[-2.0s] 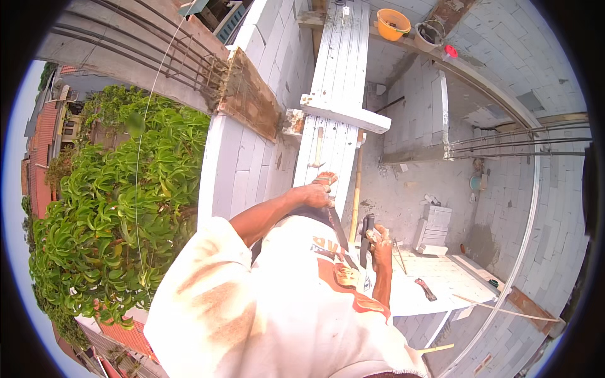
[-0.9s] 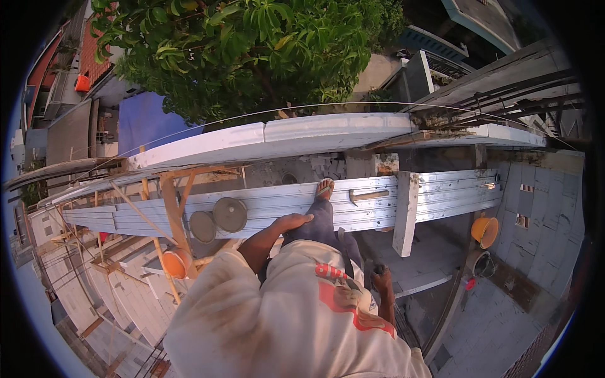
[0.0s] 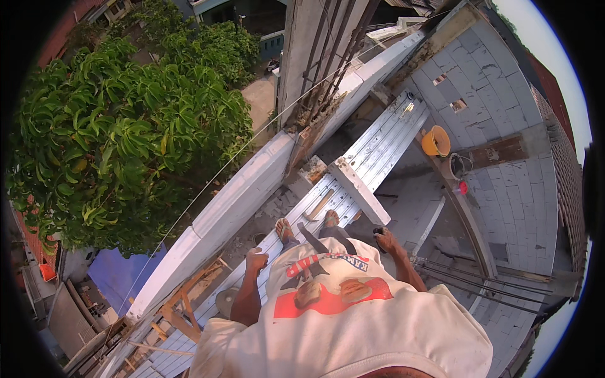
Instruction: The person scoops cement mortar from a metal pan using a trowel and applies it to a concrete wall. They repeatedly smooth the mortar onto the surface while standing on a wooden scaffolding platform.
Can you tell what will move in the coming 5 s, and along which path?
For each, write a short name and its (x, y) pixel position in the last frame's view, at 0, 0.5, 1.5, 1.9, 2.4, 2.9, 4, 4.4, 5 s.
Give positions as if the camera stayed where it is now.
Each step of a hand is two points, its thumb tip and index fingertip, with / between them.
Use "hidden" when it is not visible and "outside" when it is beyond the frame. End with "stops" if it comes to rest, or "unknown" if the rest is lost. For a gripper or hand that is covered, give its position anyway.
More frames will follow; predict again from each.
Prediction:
small black hand tool: (379, 233) (380, 228) (382, 218) (378, 195) (433, 154) hidden hidden hidden hidden
left hand: (265, 256)/(261, 250) (257, 241)/(257, 244) (252, 235)/(251, 234) (287, 226)/(286, 229) (302, 216)/(296, 220) (314, 224)/(308, 228) (273, 298)/(276, 294) (287, 302)/(289, 299) (263, 312)/(269, 317)
right hand: (372, 235)/(376, 232) (370, 266)/(372, 260) (384, 221)/(382, 216) (380, 199)/(378, 199) (436, 157)/(432, 157) (391, 180)/(391, 182) (275, 214)/(263, 213) (268, 219)/(262, 223) (227, 289)/(226, 289)

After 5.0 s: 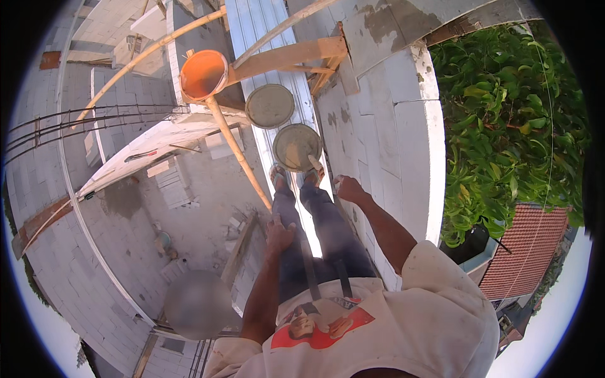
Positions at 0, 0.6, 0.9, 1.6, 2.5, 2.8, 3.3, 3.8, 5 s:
mason's trowel with wooden handle: (312, 160) (308, 151) (319, 146) (301, 161) (301, 164) (317, 164) (439, 79) (386, 112) (301, 155)
left hand: (293, 224)/(276, 214) (288, 225)/(276, 219) (286, 221)/(275, 217) (282, 223)/(271, 217) (280, 219)/(269, 212) (281, 212)/(269, 207) (281, 209)/(270, 196) (282, 209)/(270, 200) (277, 223)/(269, 215)
right hand: (338, 190)/(335, 181) (309, 167)/(314, 161) (326, 165)/(332, 161) (303, 163)/(306, 164) (308, 171)/(309, 169) (324, 185)/(323, 185) (437, 111)/(435, 108) (378, 151)/(383, 144) (310, 155)/(307, 156)

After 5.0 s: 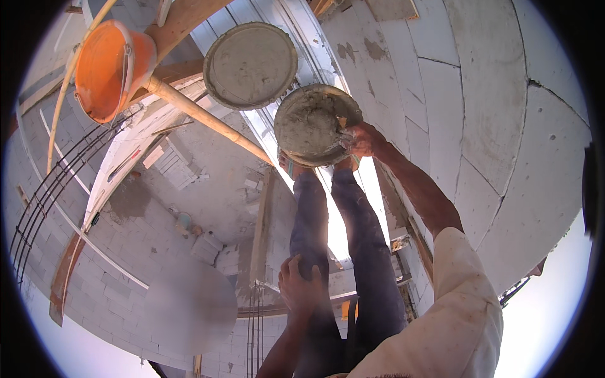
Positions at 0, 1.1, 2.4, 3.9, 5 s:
mason's trowel with wooden handle: (331, 140) hidden (330, 139) (396, 192) (397, 129)
left hand: (315, 269)/(299, 258) (312, 260)/(294, 242) (325, 265)/(308, 257) (311, 254)/(292, 241) (320, 189)/(311, 184)
right hand: (345, 135)/(338, 134) (561, 301)/(555, 289) (350, 148)/(352, 145) (422, 240)/(420, 224) (392, 179)/(402, 167)

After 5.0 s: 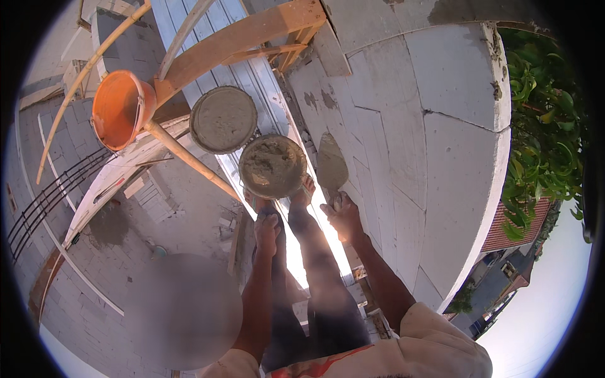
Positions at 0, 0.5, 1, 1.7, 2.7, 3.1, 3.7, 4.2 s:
mason's trowel with wooden handle: (331, 166) (282, 108) (362, 165) (373, 266) (441, 249) hidden (457, 210) (371, 240)
round gray mortar bucket: (272, 166) (272, 165) (303, 254) (341, 311) (371, 268) (365, 256) (380, 277) (378, 290)
left hand: (274, 216)/(269, 213) (271, 193)/(263, 187) (276, 285)/(273, 269) (284, 317)/(281, 295) (288, 278)/(289, 255) (282, 270)/(283, 248) (301, 285)/(301, 267) (302, 295)/(305, 275)
right hand: (327, 205)/(337, 196) (283, 137)/(289, 129) (356, 206)/(358, 202) (394, 276)/(397, 263) (452, 291)/(452, 267) (561, 99)/(555, 97) (460, 258)/(470, 243) (393, 256)/(398, 237)

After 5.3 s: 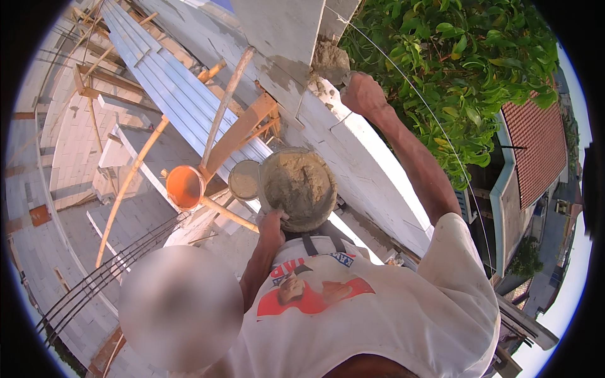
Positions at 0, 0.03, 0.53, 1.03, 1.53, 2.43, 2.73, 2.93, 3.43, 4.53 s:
mason's trowel with wooden handle: (332, 66) (329, 61) (338, 165) (319, 203) (316, 206) (321, 66) (331, 143) (327, 168) (325, 198) (343, 132)
left hand: (280, 211)/(279, 204) (280, 211)/(279, 203) (282, 210)/(281, 204) (289, 218)/(284, 207) (286, 214)/(284, 205) (283, 214)/(279, 204) (283, 215)/(278, 206) (287, 214)/(284, 204) (292, 218)/(289, 208) (286, 210)/(284, 202)
right hand: (351, 94)/(357, 91) (347, 88)/(351, 83) (368, 178)/(369, 171) (333, 205)/(332, 202) (337, 211)/(335, 203) (336, 87)/(339, 76) (362, 169)/(364, 156) (348, 186)/(346, 179) (342, 206)/(342, 204) (371, 154)/(369, 150)

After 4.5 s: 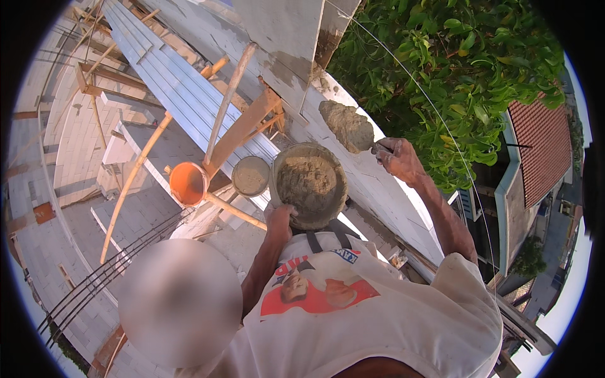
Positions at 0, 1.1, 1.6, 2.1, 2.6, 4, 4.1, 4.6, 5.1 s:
mason's trowel with wooden handle: (350, 129) (335, 193) (324, 200) (330, 168) (326, 54) (311, 169) (313, 165) (345, 103) (343, 84)
round gray mortar bucket: (308, 185) (316, 190) (312, 187) (307, 184) (305, 180) (310, 143) (307, 143) (299, 151) (298, 157)
left hand: (290, 208)/(289, 200) (299, 212)/(296, 201) (294, 211)/(291, 202) (287, 206)/(285, 198) (285, 199)/(285, 192) (281, 155)/(280, 138) (281, 155)/(279, 139) (276, 162)/(273, 152) (273, 164)/(273, 153)
right hand: (378, 154)/(376, 149) (345, 198)/(344, 190) (342, 207)/(340, 193) (358, 188)/(358, 179) (340, 69)/(343, 63) (336, 182)/(334, 173) (336, 180)/(335, 171) (368, 128)/(369, 126) (352, 136)/(361, 124)

